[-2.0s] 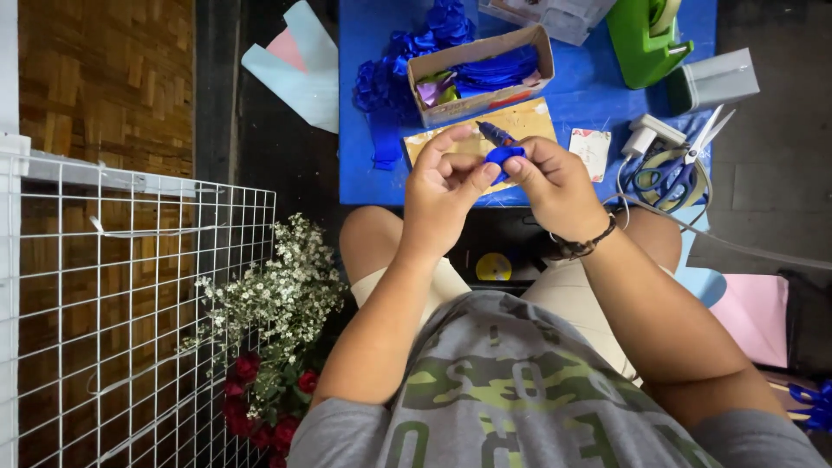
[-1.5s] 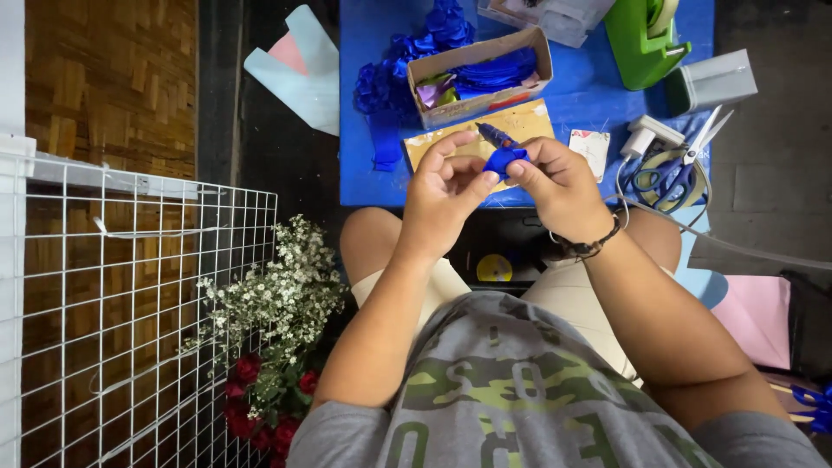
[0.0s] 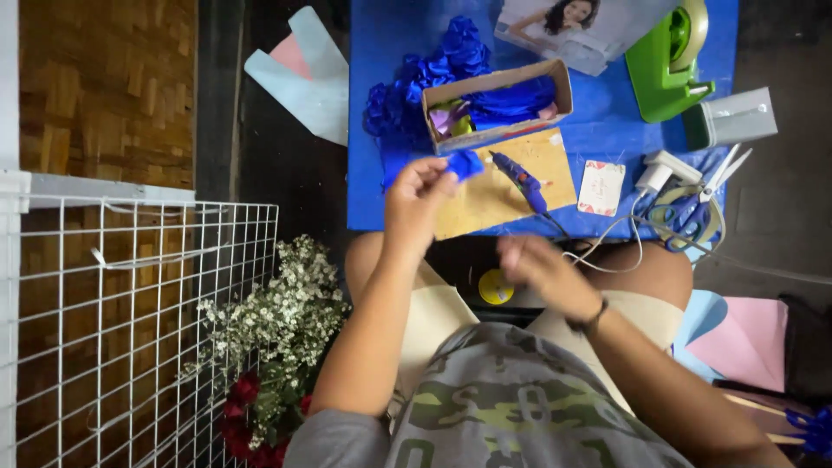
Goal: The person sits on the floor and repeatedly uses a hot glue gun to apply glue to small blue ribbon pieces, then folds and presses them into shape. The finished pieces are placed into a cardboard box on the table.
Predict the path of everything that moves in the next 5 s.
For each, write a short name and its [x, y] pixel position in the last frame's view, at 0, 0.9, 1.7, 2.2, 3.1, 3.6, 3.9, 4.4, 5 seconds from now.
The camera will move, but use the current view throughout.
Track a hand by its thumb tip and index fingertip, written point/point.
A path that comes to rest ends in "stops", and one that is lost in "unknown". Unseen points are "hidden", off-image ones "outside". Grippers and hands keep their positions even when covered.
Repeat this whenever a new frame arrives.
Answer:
blue hot glue gun: [523, 181] [523, 181] [519, 177] [486, 190] [490, 200] [498, 213] [522, 197] [516, 170] [515, 171]
blue satin ribbon piece: hidden [398, 181] [458, 196] [460, 201] [462, 202] [461, 203] [461, 203] [463, 205] [458, 217]
left hand: [456, 176]/[448, 165] [396, 193]/[394, 172] [475, 217]/[470, 207] [469, 217]/[451, 183] [471, 217]/[450, 184] [468, 217]/[450, 184] [463, 212]/[452, 183] [446, 191]/[440, 191] [467, 195]/[472, 190]
right hand: [506, 257]/[499, 250] [529, 215]/[554, 172] [515, 201]/[524, 190] [482, 206]/[503, 206] [486, 217]/[513, 218] [497, 227]/[522, 231] [517, 218]/[531, 224] [516, 197]/[527, 172] [487, 199]/[492, 185]

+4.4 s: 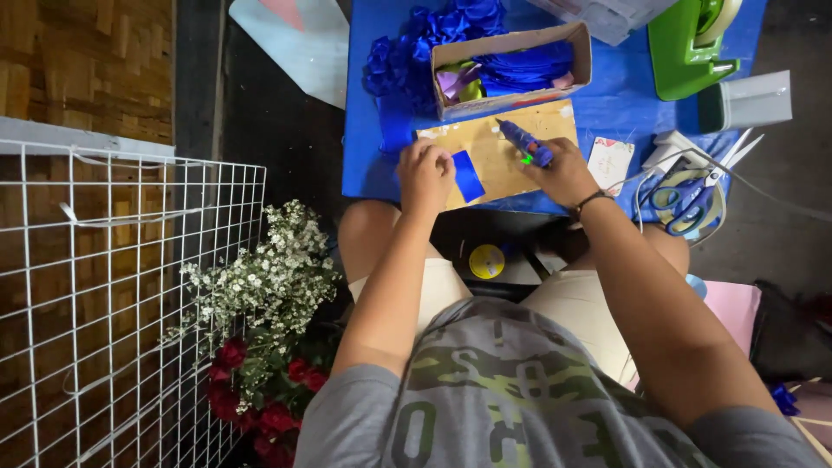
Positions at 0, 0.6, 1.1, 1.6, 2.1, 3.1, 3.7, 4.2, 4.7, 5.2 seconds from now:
blue satin ribbon piece: [465, 175] [461, 188] [466, 184] [465, 185] [467, 186] [482, 179] [482, 161] [484, 150] [487, 148] [491, 143]
left hand: [448, 160]/[443, 160] [473, 165]/[478, 161] [461, 179]/[470, 174] [458, 183]/[466, 175] [459, 182]/[473, 178] [472, 173]/[467, 172] [481, 167]/[476, 139] [485, 162]/[482, 127] [485, 161]/[482, 123] [496, 157]/[479, 116]
right hand: [520, 170]/[534, 145] [493, 171]/[500, 156] [488, 177]/[483, 168] [488, 183]/[487, 183] [486, 186]/[482, 181] [506, 193]/[508, 184] [500, 185]/[503, 181] [503, 166]/[510, 156] [504, 162]/[511, 165] [524, 165]/[527, 142]

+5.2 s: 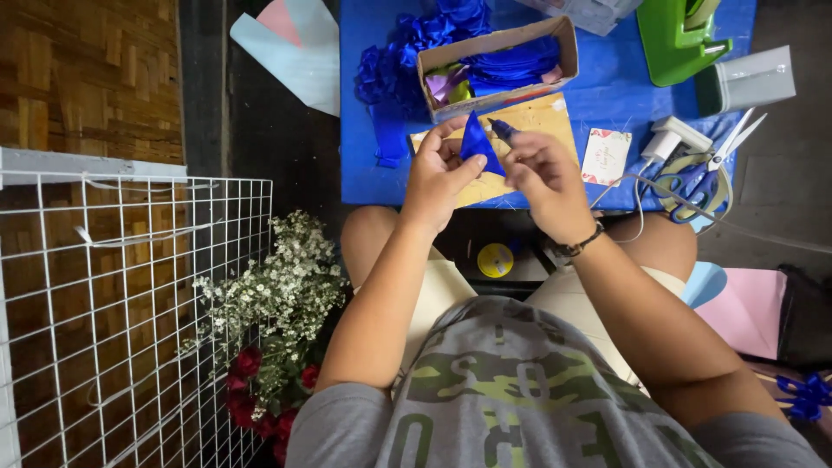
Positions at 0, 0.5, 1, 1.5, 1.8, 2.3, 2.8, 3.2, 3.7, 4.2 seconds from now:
blue satin ribbon piece: [478, 146] [481, 142] [489, 139] [488, 138] [488, 152] [482, 163] [477, 160] [483, 165] [496, 158] [503, 170]
left hand: [484, 159]/[465, 119] [485, 159]/[465, 116] [490, 161]/[474, 111] [491, 165]/[476, 122] [492, 175]/[490, 147] [490, 178]/[494, 171] [487, 174]/[489, 167] [482, 183]/[481, 175] [484, 164]/[481, 164] [493, 172]/[489, 173]
right hand: [512, 164]/[513, 142] [499, 169]/[499, 165] [502, 157]/[504, 152] [498, 163]/[500, 161] [510, 138]/[512, 134] [508, 152]/[500, 156] [513, 159]/[502, 167] [498, 168]/[499, 156] [513, 169]/[518, 166] [512, 157]/[520, 168]

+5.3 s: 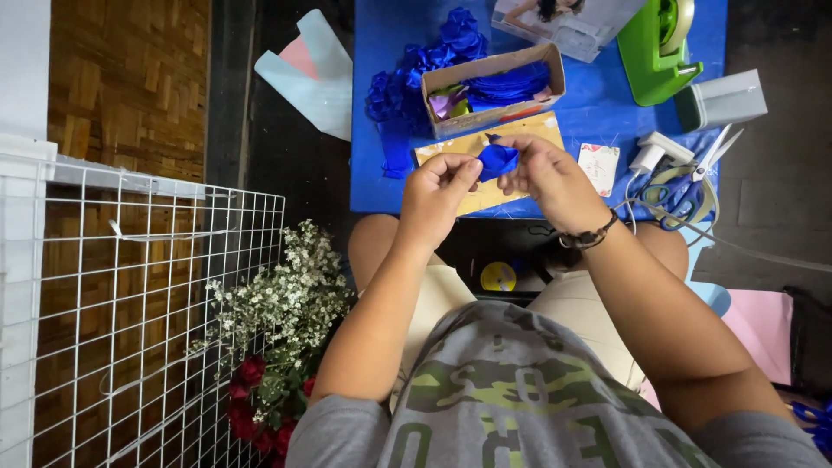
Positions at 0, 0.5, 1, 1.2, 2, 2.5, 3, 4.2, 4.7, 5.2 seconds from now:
blue hot glue gun: [498, 140] [498, 140] [498, 140] [498, 140] [498, 140] [498, 140] [498, 140] [534, 132] [528, 138] [513, 149]
blue satin ribbon piece: [497, 161] [495, 170] [485, 182] [482, 176] [391, 84] hidden hidden hidden hidden hidden
left hand: [479, 162]/[479, 163] [478, 170]/[479, 172] [470, 167]/[470, 171] [465, 160]/[468, 163] [387, 91]/[385, 93] [427, 50]/[423, 54] [384, 106]/[387, 100] [458, 188]/[461, 176] [469, 192]/[463, 169] [468, 187]/[460, 159]
right hand: [516, 161]/[500, 154] [520, 155]/[504, 156] [502, 170]/[495, 177] [499, 171]/[497, 178] [517, 303]/[523, 311] unknown

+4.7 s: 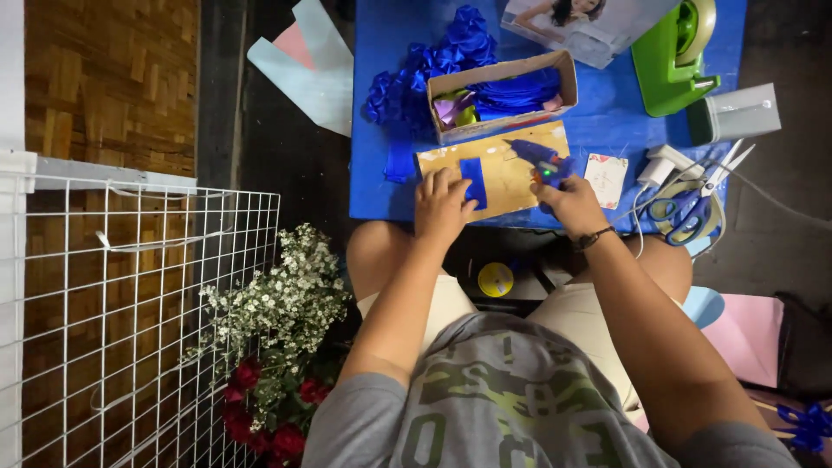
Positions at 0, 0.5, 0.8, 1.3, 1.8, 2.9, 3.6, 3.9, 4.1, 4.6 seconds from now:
blue hot glue gun: [541, 160] [527, 171] [510, 171] [506, 169] [506, 169] [516, 194] [531, 187] [538, 159] stops
blue satin ribbon piece: [473, 183] [473, 182] [474, 182] [474, 183] [473, 182] [473, 181] [474, 183] [476, 184] [477, 187] [461, 196]
left hand: [474, 204]/[469, 181] [474, 199]/[466, 171] [475, 201]/[467, 167] [476, 200]/[470, 164] [478, 198]/[471, 164] [478, 197]/[471, 163] [467, 181]/[458, 160] [465, 177]/[457, 161] [466, 174]/[462, 170] [471, 176]/[475, 171]
right hand: [527, 186]/[534, 191] [517, 188]/[528, 195] [500, 186]/[520, 191] [498, 185]/[520, 186] [497, 187]/[519, 190] [509, 211]/[532, 214] [518, 205]/[534, 200] [526, 186]/[541, 172] [522, 187]/[541, 161] [518, 185]/[522, 171]

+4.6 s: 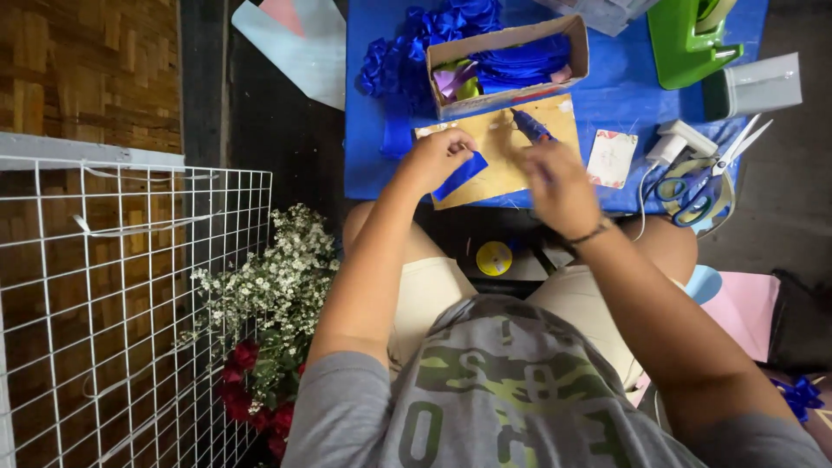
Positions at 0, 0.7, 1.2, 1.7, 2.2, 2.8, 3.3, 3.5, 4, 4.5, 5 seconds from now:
blue satin ribbon piece: [460, 175] [471, 178] [468, 180] [470, 182] [474, 179] [483, 168] [484, 156] [489, 150] [486, 143] [492, 135] [493, 135]
left hand: [471, 154]/[476, 148] [461, 176]/[471, 171] [462, 177]/[471, 170] [461, 175]/[478, 172] [458, 177]/[479, 176] [478, 163]/[474, 158] [483, 164]/[483, 140] [488, 161]/[487, 134] [487, 155]/[484, 128] [501, 153]/[482, 109] [502, 151]/[481, 96]
right hand: [521, 164]/[526, 149] [491, 172]/[488, 166] [494, 177]/[490, 178] [493, 181]/[488, 177] [500, 185]/[491, 174] [511, 191]/[511, 172] [503, 179]/[509, 176] [506, 165]/[516, 158] [505, 157]/[512, 155] [509, 156]/[514, 164] [523, 157]/[517, 156]

